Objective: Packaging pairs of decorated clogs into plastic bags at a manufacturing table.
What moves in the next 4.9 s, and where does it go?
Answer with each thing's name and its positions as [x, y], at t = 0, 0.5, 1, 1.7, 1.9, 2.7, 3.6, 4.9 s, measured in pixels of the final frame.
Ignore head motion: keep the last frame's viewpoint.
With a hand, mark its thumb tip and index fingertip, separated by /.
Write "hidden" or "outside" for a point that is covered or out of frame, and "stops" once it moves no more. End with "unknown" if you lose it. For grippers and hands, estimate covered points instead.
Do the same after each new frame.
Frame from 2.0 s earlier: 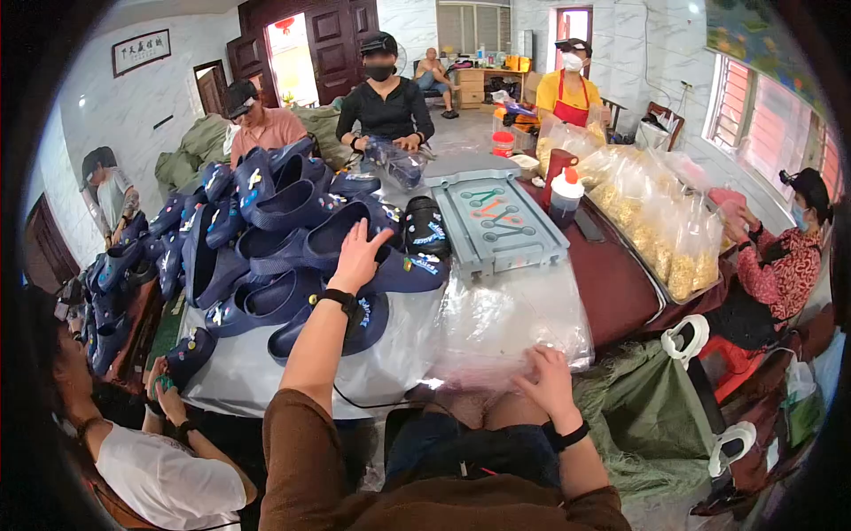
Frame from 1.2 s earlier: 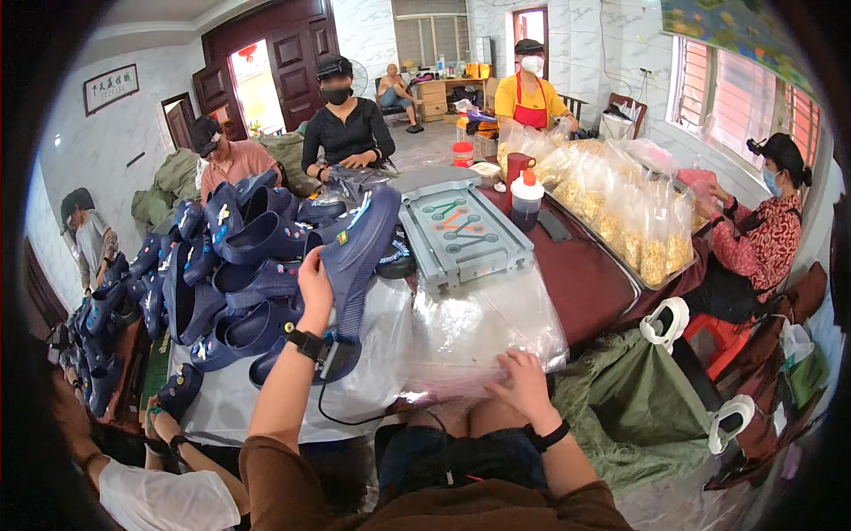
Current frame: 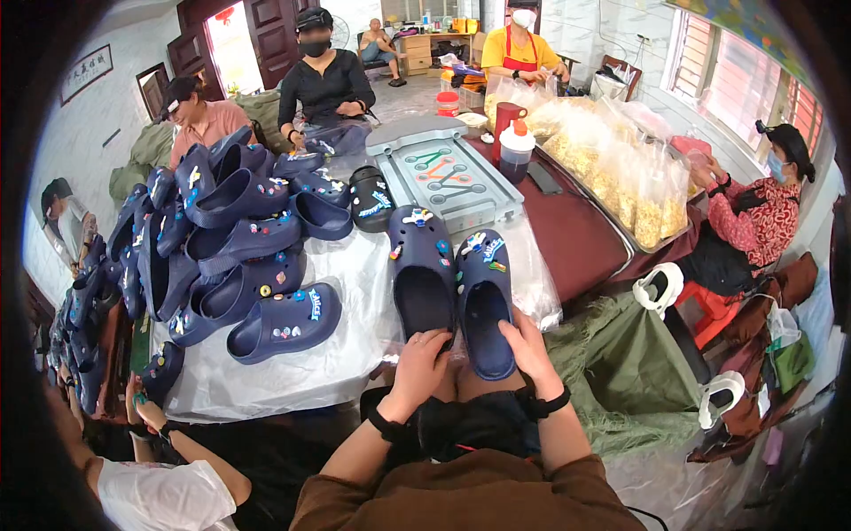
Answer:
navy clog with astronaut and flower charms: [422, 269] [399, 297] [426, 283] [448, 287] [449, 289] [468, 284] [574, 273] [561, 272]
navy clog with lettering charm: [485, 301] [476, 305] [499, 288] [493, 289] [494, 290] [508, 269] [614, 242] [614, 240]
clear plastic bag: hidden hidden hidden hidden hidden [453, 301] [472, 290] [360, 264]
left hand: [449, 353]/[447, 332] [434, 357]/[420, 334] [414, 336]/[421, 318] [451, 333]/[459, 329] [451, 334]/[459, 332] [480, 362]/[488, 341] [469, 326]/[476, 308] [306, 285]/[320, 263]
right hand: [499, 324]/[501, 308] [508, 313]/[505, 316] [517, 307]/[503, 313] [498, 324]/[509, 315] [503, 325]/[510, 313] [501, 344]/[535, 295] [625, 344]/[625, 317] [630, 342]/[619, 321]

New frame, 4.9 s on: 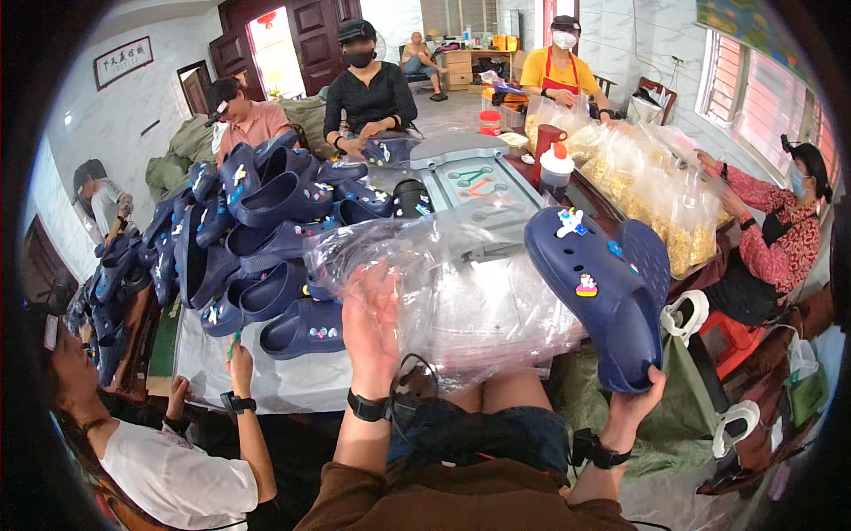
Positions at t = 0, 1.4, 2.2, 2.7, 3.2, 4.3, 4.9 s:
navy clog with astronaut and flower charms: [594, 295] [574, 303] [514, 318] [509, 318] [505, 320] [490, 313] [481, 315]
navy clog with lettering charm: [646, 265] [638, 268] [574, 302] [572, 305] [563, 298] [530, 296] [532, 299]
clear plastic bag: [406, 272] [435, 277] [451, 255] [447, 255] [442, 253] [441, 254] [425, 257]
left hand: [352, 287]/[367, 268] [423, 316]/[428, 304] [428, 357]/[426, 333] [449, 340]/[462, 304] [461, 348]/[462, 307] [466, 324]/[454, 321] [480, 352]/[469, 326]
right hand: [654, 366]/[645, 345] [641, 374]/[642, 340] [570, 365]/[597, 329] [562, 369]/[596, 330] [543, 357]/[577, 317] [501, 367]/[553, 308] [525, 364]/[552, 317]

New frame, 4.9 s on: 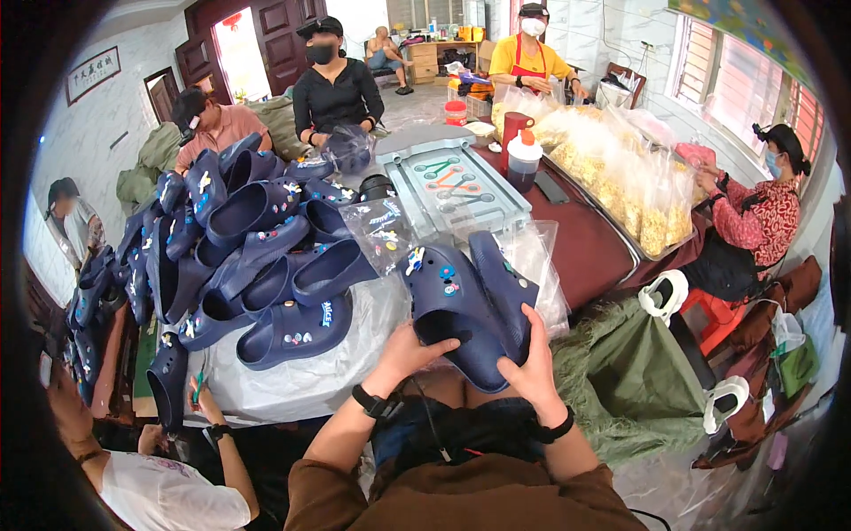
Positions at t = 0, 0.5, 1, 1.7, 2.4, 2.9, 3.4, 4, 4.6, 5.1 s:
navy clog with astronaut and flower charms: [455, 308] [462, 309] [463, 308] [474, 298] [480, 285] [552, 279] [482, 389] [503, 355] [499, 373] [502, 369]
navy clog with lettering charm: [505, 288] [505, 295] [508, 295] [514, 280] [517, 266] [594, 233] [493, 317] [522, 300] [513, 319] [518, 317]
clear plastic bag: [394, 252] [400, 255] [402, 255] [403, 254] [398, 255] [409, 261] [417, 250] [394, 251] [397, 245] [378, 245]
clear plastic bag: hidden hidden hidden hidden hidden hidden [493, 243] [493, 243] [490, 235] [485, 219]
left hand: [457, 346]/[443, 320] [448, 341]/[422, 323] [452, 341]/[423, 322] [464, 341]/[432, 329] [461, 345]/[444, 324] [438, 324]/[440, 319] [416, 293]/[424, 289] [417, 318]/[416, 300] [409, 275]/[421, 277] [429, 291]/[428, 274]
right hand: [503, 355]/[528, 306] [471, 356]/[532, 293] [488, 356]/[543, 304] [494, 369]/[534, 311] [520, 334]/[547, 292] [595, 350]/[597, 318] [575, 392]/[563, 336] [578, 376]/[580, 325] [574, 392]/[571, 349] [570, 397]/[567, 347]

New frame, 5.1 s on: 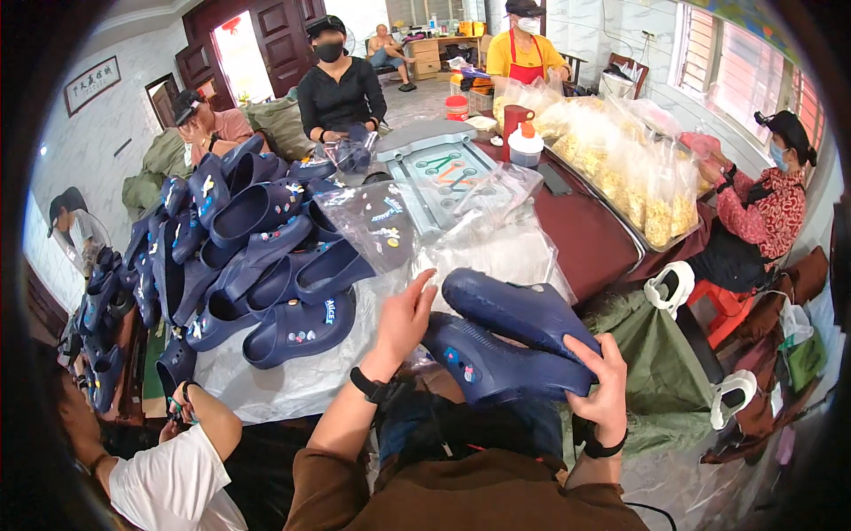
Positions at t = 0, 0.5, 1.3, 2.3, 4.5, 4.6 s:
navy clog with astronaut and flower charms: [503, 364] [494, 339] [451, 363] [485, 322] [424, 308] [426, 307]
navy clog with lettering charm: [519, 311] [520, 290] [467, 327] [524, 286] [463, 302] [463, 301]
clear plastic bag: [379, 242] [359, 253] [340, 260] [381, 224] [407, 262] [407, 263]
clear plastic bag: [479, 212] [477, 200] [466, 196] stops
left hand: [430, 287]/[429, 269] [432, 307]/[426, 284] [404, 308]/[403, 299] [478, 304]/[484, 282] [458, 387]/[405, 325] [461, 391]/[407, 324]
right hand: [572, 391]/[568, 341] [553, 372]/[568, 324] [497, 398]/[491, 353] [545, 373]/[565, 331] [466, 380]/[471, 326] [468, 375]/[472, 323]

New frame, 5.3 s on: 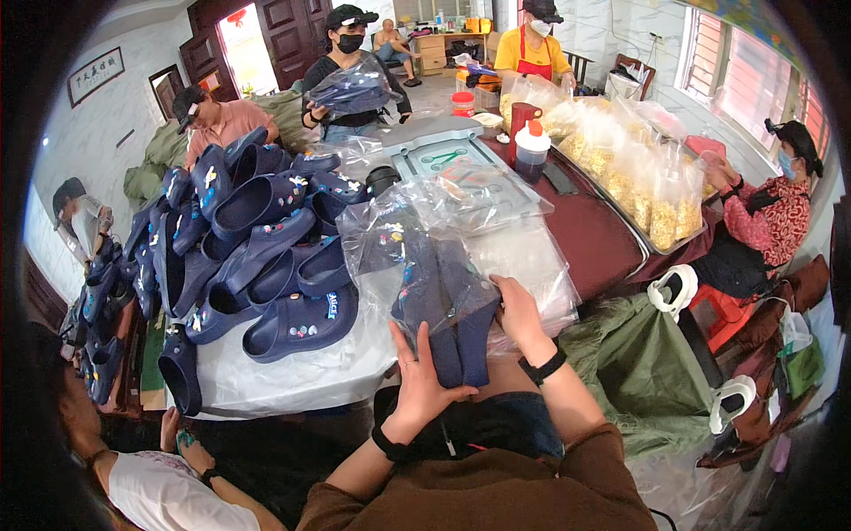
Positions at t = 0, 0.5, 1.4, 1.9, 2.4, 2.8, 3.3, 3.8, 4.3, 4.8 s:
navy clog with astronaut and flower charms: [425, 305] [422, 301] [449, 307] [460, 300] [454, 301] stops
navy clog with lettering charm: [469, 303] [464, 296] [492, 305] [503, 299] stops
clear plastic bag: [419, 255] [436, 284] [466, 303] [480, 301] stops
left hand: [472, 392]/[417, 322] [462, 381]/[417, 324] [463, 386]/[435, 326] [449, 370]/[434, 374] [463, 390]/[438, 338] [457, 385]/[446, 365] [451, 382]/[429, 336] [466, 382]/[450, 334] [464, 372]/[436, 325] [469, 383]/[460, 354]
right hand: [503, 304]/[494, 273] [479, 376]/[486, 345] [469, 394]/[496, 350] [475, 380]/[513, 361] [482, 384]/[511, 367] [497, 373]/[527, 365] [501, 372]/[526, 360] [500, 373]/[522, 370] [505, 372]/[519, 325] [513, 370]/[521, 352]

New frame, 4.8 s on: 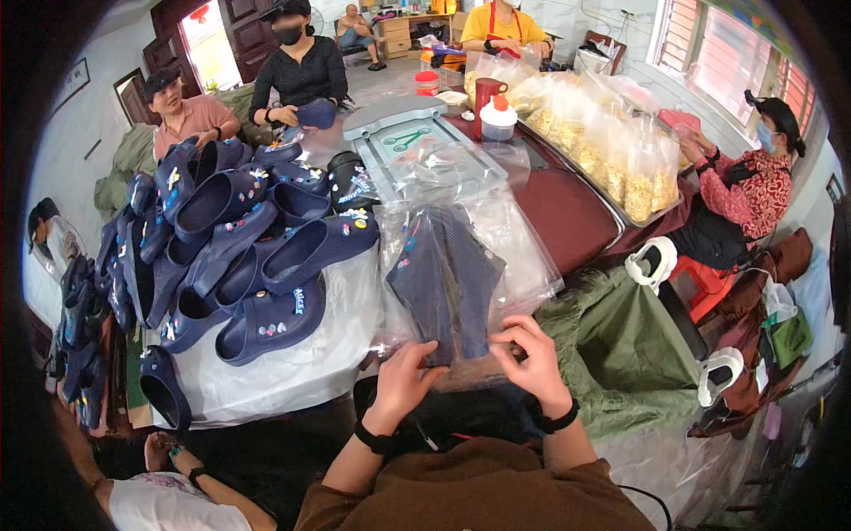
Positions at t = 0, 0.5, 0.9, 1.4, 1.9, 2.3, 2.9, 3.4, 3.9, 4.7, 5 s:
navy clog with astronaut and flower charms: [422, 284] [422, 282] [430, 283] [522, 256] [632, 360] [591, 370] hidden hidden hidden hidden hidden
navy clog with lettering charm: [473, 277] [463, 270] [472, 267] [565, 258] [639, 335] [599, 355] hidden hidden hidden hidden hidden
clear plastic bag: [447, 289] [440, 284] [446, 286] [538, 263] [636, 352] [593, 365] hidden hidden hidden hidden hidden
left hand: [446, 370]/[434, 341] [452, 379]/[448, 333] [399, 336]/[390, 314] [466, 336]/[471, 292] [450, 348]/[465, 306] unknown
right hand: [491, 353]/[497, 335] [443, 370]/[493, 288] [476, 346]/[507, 286] [596, 311]/[586, 305] [666, 339]/[660, 341] [607, 353]/[609, 362] [590, 354]/[598, 344] [569, 369]/[564, 370] [632, 335]/[626, 328] [504, 284]/[507, 262] [478, 308]/[478, 284]

